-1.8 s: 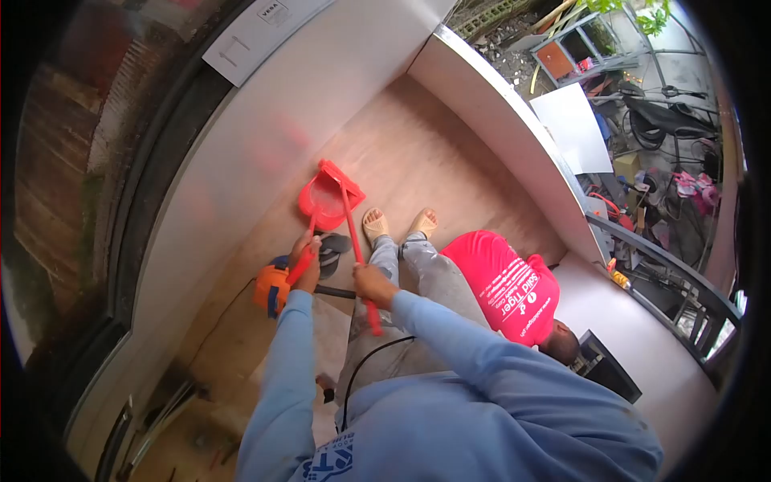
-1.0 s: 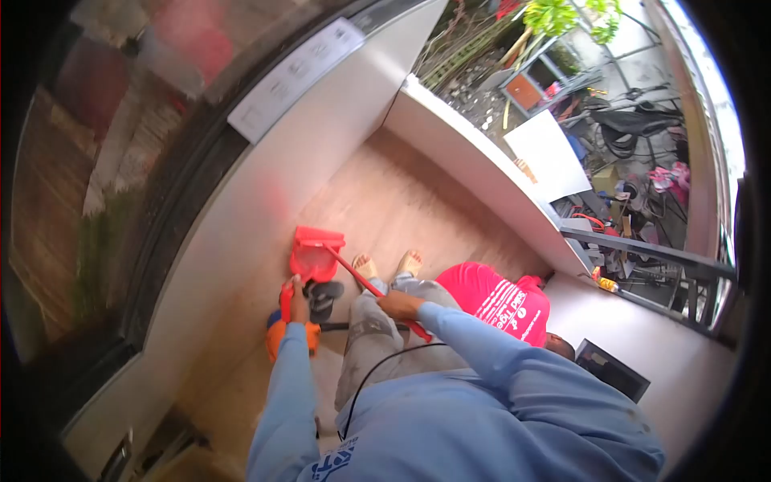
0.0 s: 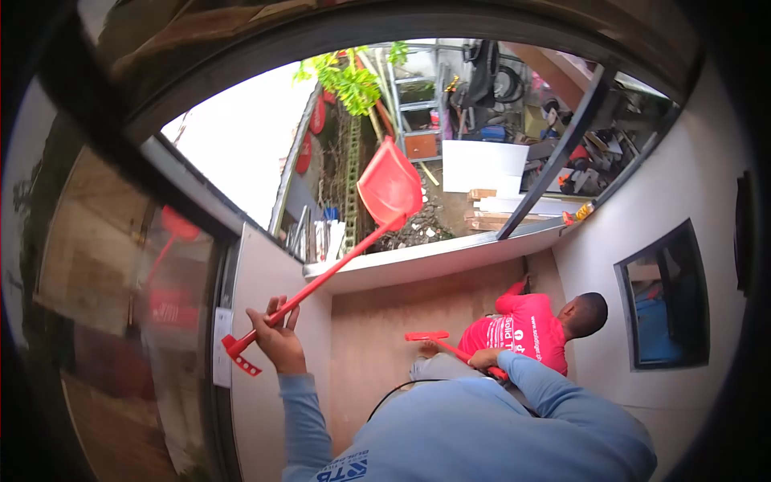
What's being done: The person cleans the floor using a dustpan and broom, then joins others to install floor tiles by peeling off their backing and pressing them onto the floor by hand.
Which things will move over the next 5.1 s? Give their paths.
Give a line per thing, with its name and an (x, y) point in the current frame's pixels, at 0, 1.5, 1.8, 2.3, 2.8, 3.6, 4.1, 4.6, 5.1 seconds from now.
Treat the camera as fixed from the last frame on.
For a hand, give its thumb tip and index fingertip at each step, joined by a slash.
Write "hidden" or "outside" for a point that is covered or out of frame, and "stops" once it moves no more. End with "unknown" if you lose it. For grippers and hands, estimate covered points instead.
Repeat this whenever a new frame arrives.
red long-handled dustpan: (390, 187) (420, 133) (409, 119) (404, 126) (434, 129) (454, 157) (471, 235) (479, 307) (432, 333)
small red plastic broom: (454, 351) (413, 167) (427, 175) (433, 159) (423, 165) (441, 199) (481, 285) (478, 366) (438, 399)
left hand: (247, 313)/(268, 320) (349, 201)/(330, 210) (346, 187)/(330, 199) (337, 183)/(321, 190) (344, 178)/(328, 187) (332, 145)/(340, 145) (386, 129)/(392, 133) (436, 173)/(437, 176) (416, 213)/(414, 216)
right hand: (469, 366)/(477, 372) (421, 246)/(428, 246) (434, 247)/(441, 246) (434, 229)/(441, 228) (429, 240)/(435, 238) (423, 271)/(432, 269) (426, 354)/(438, 352) (420, 431)/(430, 428) (397, 448)/(406, 446)

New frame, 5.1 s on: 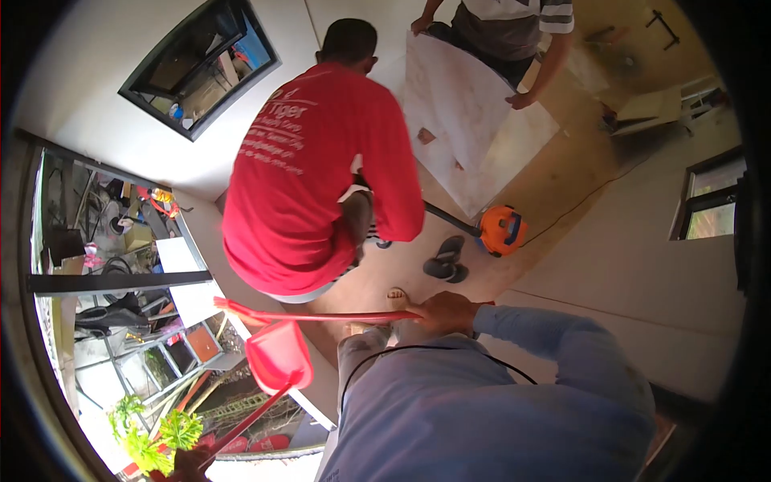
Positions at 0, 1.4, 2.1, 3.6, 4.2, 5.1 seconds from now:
red long-handled dustpan: (278, 357) (285, 364) (296, 376) (359, 361) (317, 389) (346, 369)
small red plastic broom: (337, 317) (476, 329) (466, 341) (485, 323) (510, 322) (585, 252)
left hand: (182, 435)/(189, 430) (240, 381)/(252, 391) (264, 365)/(273, 370) (320, 369)/(326, 365) (333, 382)/(338, 380) (374, 355)/(376, 354)
right hand: (419, 322)/(414, 311) (491, 360)/(493, 361) (481, 370)/(481, 371) (488, 363)/(488, 361) (504, 351)/(500, 355) (569, 289)/(571, 286)

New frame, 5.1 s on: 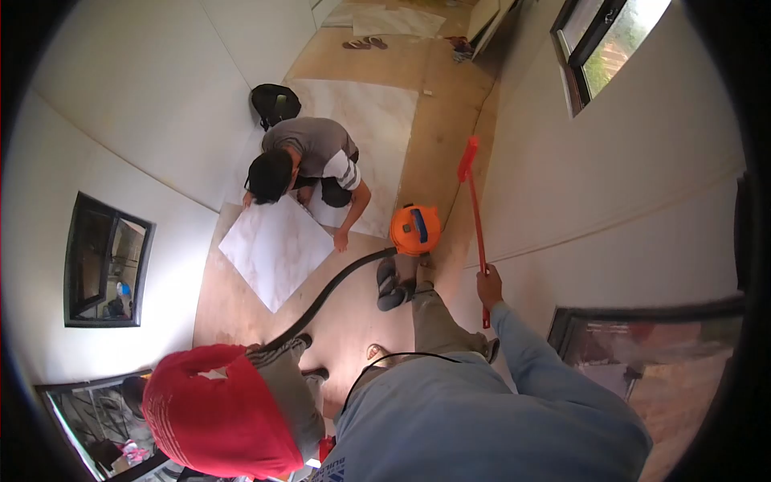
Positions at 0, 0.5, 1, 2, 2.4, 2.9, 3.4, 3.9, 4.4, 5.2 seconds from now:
red long-handled dustpan: (326, 449) (336, 428) (349, 398) (354, 273) (350, 226) (367, 180) (376, 95) (377, 57) (415, 1) outside
small red plastic broom: (477, 223) (482, 189) (489, 173) (471, 108) (469, 75) (467, 55) (467, 39) (469, 22) outside outside
left hand: (342, 429)/(343, 427) (382, 394)/(383, 393) (396, 329)/(399, 328) (395, 148)/(397, 150) (392, 96)/(395, 97) (406, 61)/(409, 61) (426, 14)/(428, 14) outside outside outside
right hand: (481, 271)/(485, 264) (494, 212)/(495, 209) (502, 196)/(502, 194) (483, 117)/(485, 117) (483, 76)/(485, 77) (477, 53)/(478, 55) (477, 30)/(477, 34) (475, 13)/(476, 16) outside outside

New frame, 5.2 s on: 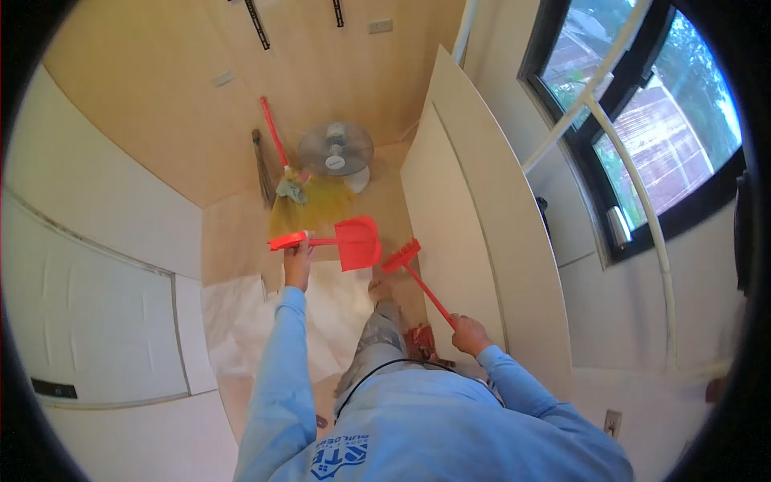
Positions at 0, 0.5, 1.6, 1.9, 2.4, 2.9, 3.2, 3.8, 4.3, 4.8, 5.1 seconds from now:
red long-handled dustpan: (357, 243) (357, 228) (338, 219) (340, 224) (343, 224) (343, 224) (343, 224) (343, 224) (343, 224) hidden hidden
small red plastic broom: (428, 292) (407, 196) (366, 107) (360, 99) (356, 95) (358, 95) (358, 95) hidden hidden hidden hidden
left hand: (303, 234)/(307, 235) (328, 179)/(327, 181) (318, 156)/(318, 160) (328, 157)/(322, 166) (332, 173)/(324, 185) (347, 249)/(352, 249) (365, 278)/(368, 275) (383, 315)/(388, 313) (438, 270)/(439, 276) (400, 444)/(394, 452) outside
right hand: (457, 331)/(455, 321) (426, 191)/(424, 192) (364, 82)/(367, 83) (358, 73)/(358, 73) (358, 71)/(352, 71) (405, 133)/(404, 134) (386, 149)/(391, 151) (348, 182)/(353, 181) (308, 223)/(312, 220) (287, 323)/(289, 326) outside

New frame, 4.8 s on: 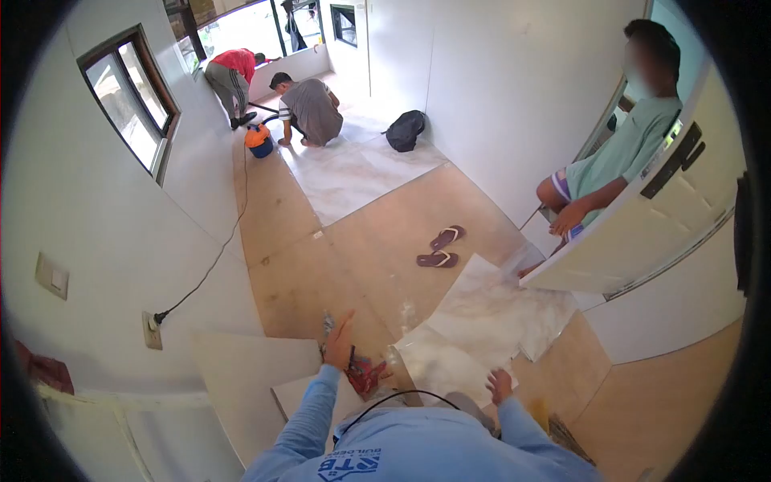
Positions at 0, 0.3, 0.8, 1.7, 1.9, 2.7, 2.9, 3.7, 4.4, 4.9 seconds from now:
left hand: (350, 330)/(352, 316) (361, 265)/(364, 258) (320, 185)/(346, 178) (296, 276)/(300, 280) (278, 252)/(284, 257) (252, 237)/(255, 242) (249, 232)/(252, 237) (230, 217)/(232, 221) (222, 198)/(224, 202) (226, 202)/(227, 207)
right hand: (494, 373)/(491, 369) (391, 255)/(365, 258) (336, 197)/(331, 184) (431, 257)/(439, 264) (416, 254)/(424, 262) (357, 220)/(358, 221) (347, 215)/(349, 218) (322, 170)/(323, 177) (296, 185)/(297, 193) (300, 175)/(301, 183)

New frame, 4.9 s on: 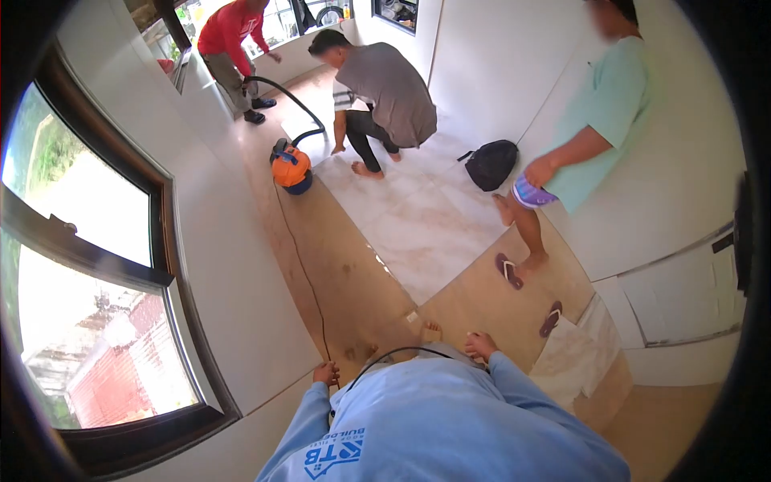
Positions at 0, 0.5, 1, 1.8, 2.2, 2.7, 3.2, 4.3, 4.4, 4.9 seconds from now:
left hand: (333, 361)/(335, 365) (338, 351)/(340, 354) (335, 351)/(338, 353) (335, 348)/(337, 350) stops

